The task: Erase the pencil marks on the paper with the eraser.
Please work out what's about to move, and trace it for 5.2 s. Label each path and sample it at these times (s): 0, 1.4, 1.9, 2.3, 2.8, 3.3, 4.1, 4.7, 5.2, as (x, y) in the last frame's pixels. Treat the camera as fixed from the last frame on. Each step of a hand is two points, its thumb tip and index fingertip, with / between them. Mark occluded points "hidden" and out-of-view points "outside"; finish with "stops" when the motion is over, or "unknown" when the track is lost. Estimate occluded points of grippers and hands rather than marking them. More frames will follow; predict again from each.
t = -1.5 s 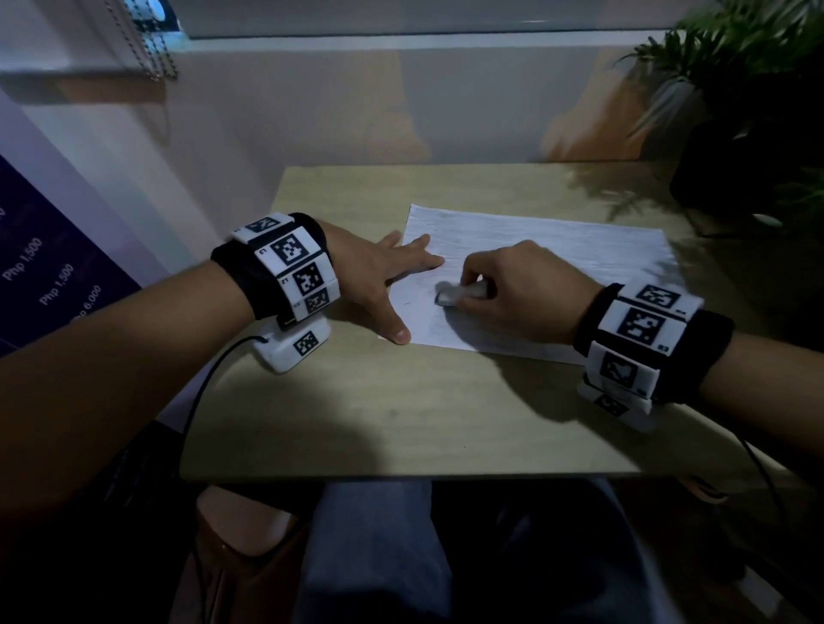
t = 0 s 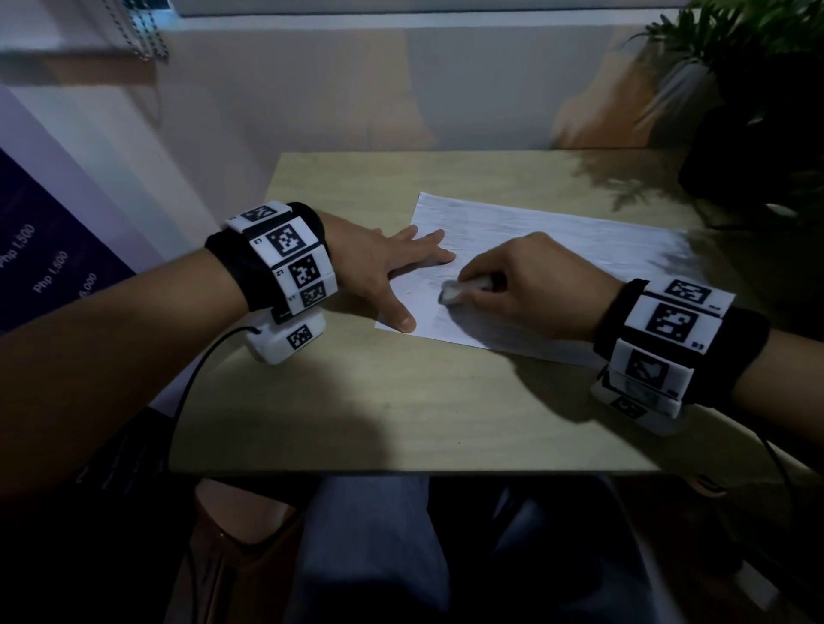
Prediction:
white eraser: (465, 289) (458, 305) (457, 329) (462, 305) (453, 319) (474, 289) (464, 315) (468, 312) (457, 310)
right hand: (449, 290)/(474, 300) (444, 303)/(465, 307) (448, 325)/(454, 322) (449, 305)/(468, 307) (445, 316)/(471, 323) (456, 293)/(475, 293) (453, 320)/(474, 309) (460, 315)/(480, 305) (449, 312)/(470, 304)

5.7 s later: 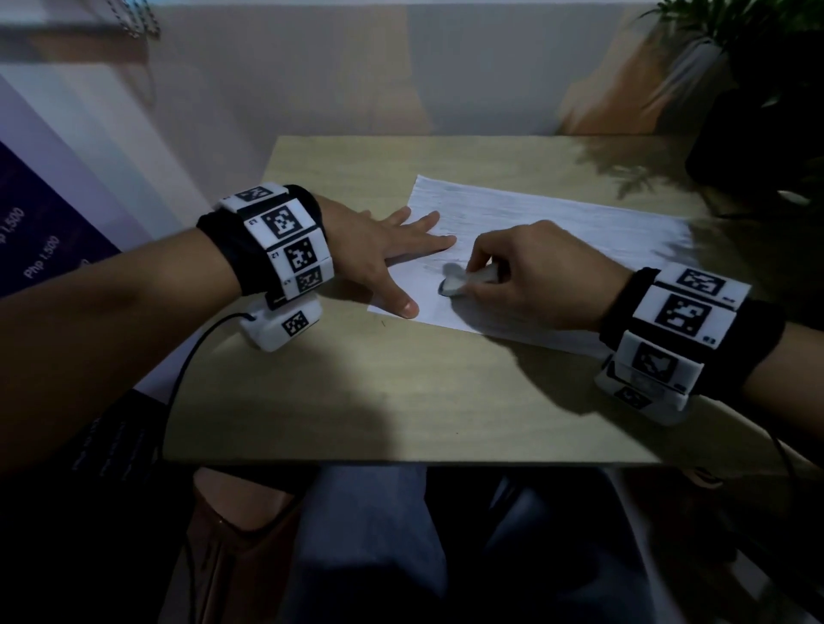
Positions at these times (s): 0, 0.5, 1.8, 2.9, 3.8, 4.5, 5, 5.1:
white eraser: (467, 280) (460, 297) (448, 293) (441, 310) (458, 308) (467, 280) (449, 304) (455, 289)
right hand: (452, 284)/(477, 278) (448, 297)/(467, 293) (442, 298)/(440, 278) (427, 312)/(427, 308) (453, 299)/(444, 299) (456, 275)/(458, 285) (444, 295)/(441, 301) (445, 282)/(442, 289)

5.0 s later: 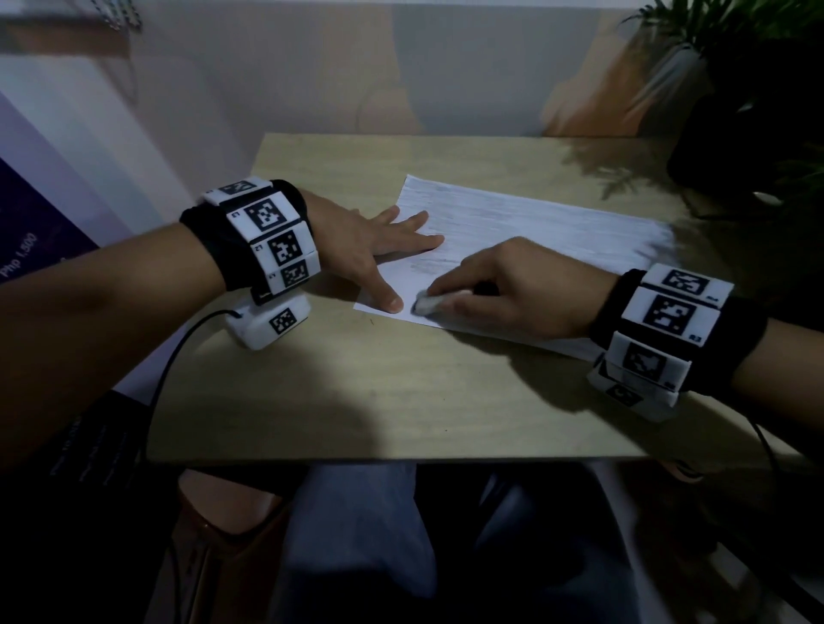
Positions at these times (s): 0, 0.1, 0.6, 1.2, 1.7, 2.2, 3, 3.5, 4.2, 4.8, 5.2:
white eraser: (439, 302) (444, 287) (442, 297) (447, 284) (446, 284) (449, 307) (469, 274) (456, 303) (456, 264) (456, 294) (468, 281)
right hand: (434, 293)/(431, 299) (435, 280)/(431, 287) (433, 294)/(437, 300) (434, 282)/(447, 293) (434, 279)/(436, 289) (442, 296)/(440, 300) (461, 268)/(460, 277) (458, 286)/(450, 297) (440, 261)/(451, 277) (456, 287)/(444, 289) (462, 283)/(459, 287)

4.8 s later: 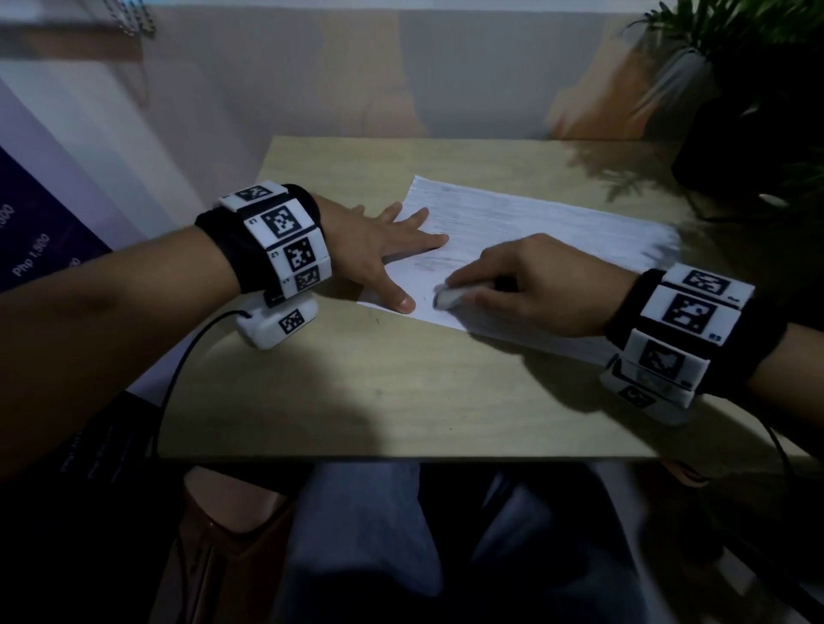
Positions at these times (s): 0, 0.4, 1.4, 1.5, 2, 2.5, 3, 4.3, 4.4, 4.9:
white eraser: (461, 295) (473, 281) (465, 304) (478, 277) (464, 303) (479, 275) (468, 296) (477, 275) (465, 293) (453, 307)
right hand: (461, 287)/(449, 290) (466, 283)/(463, 287) (458, 314)/(471, 297) (467, 285)/(480, 273) (457, 307)/(468, 298) (471, 272)/(483, 278) (465, 302)/(468, 289) (455, 278)/(482, 281) (451, 296)/(472, 295) (447, 297)/(444, 297)

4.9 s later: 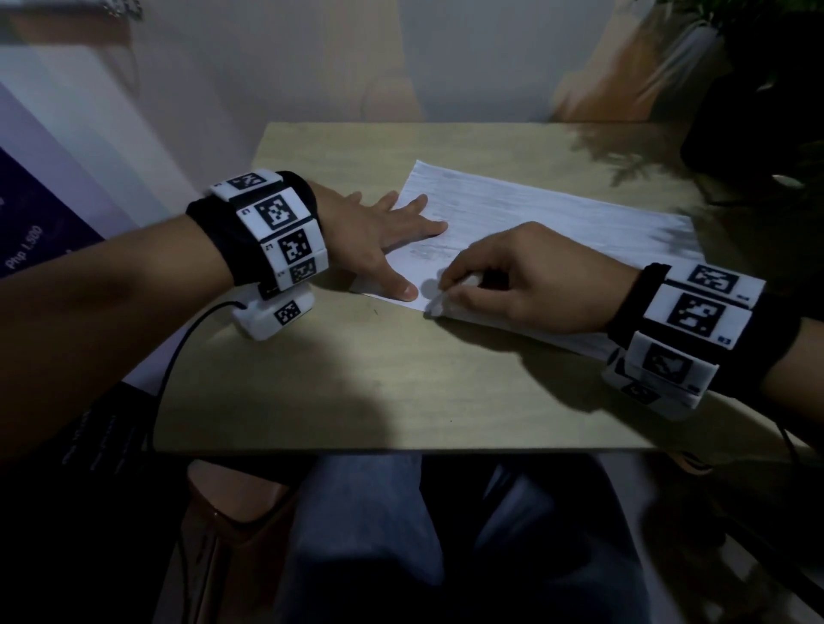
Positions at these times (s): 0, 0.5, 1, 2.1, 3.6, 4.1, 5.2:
white eraser: (452, 296) (446, 283) (474, 257) (482, 268) (478, 264) (467, 284) (493, 262)
right hand: (446, 287)/(442, 286) (448, 281)/(437, 275) (474, 259)/(474, 244) (471, 274)/(472, 260) (462, 267)/(479, 267) (464, 285)/(471, 271) (485, 259)/(494, 263)

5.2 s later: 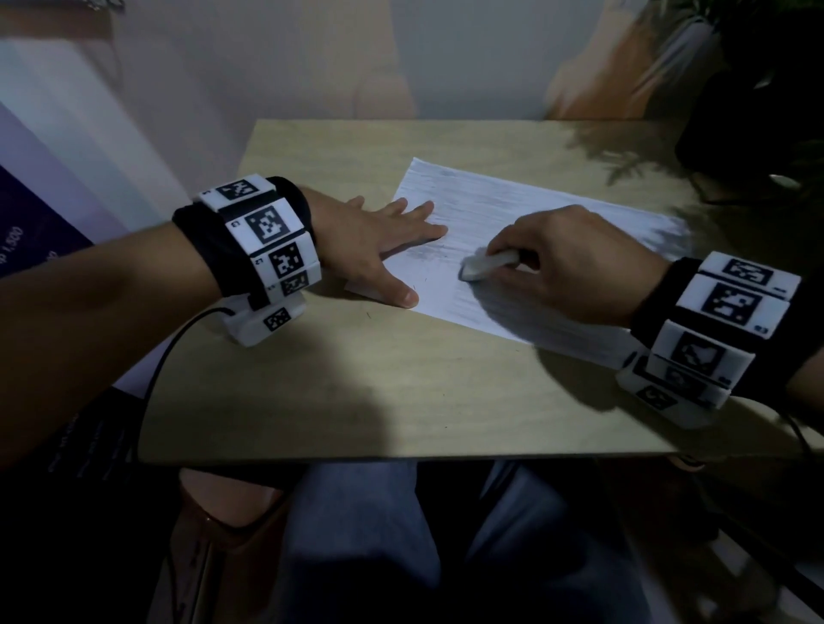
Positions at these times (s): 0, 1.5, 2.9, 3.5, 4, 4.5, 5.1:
white eraser: (488, 264) (478, 278) (483, 275) (474, 283) (461, 273) (455, 290) (468, 300)
right hand: (480, 262)/(488, 264) (470, 279)/(477, 273) (462, 285)/(482, 276) (457, 289)/(480, 286) (464, 271)/(459, 259) (454, 286)/(454, 280) (466, 302)/(471, 295)

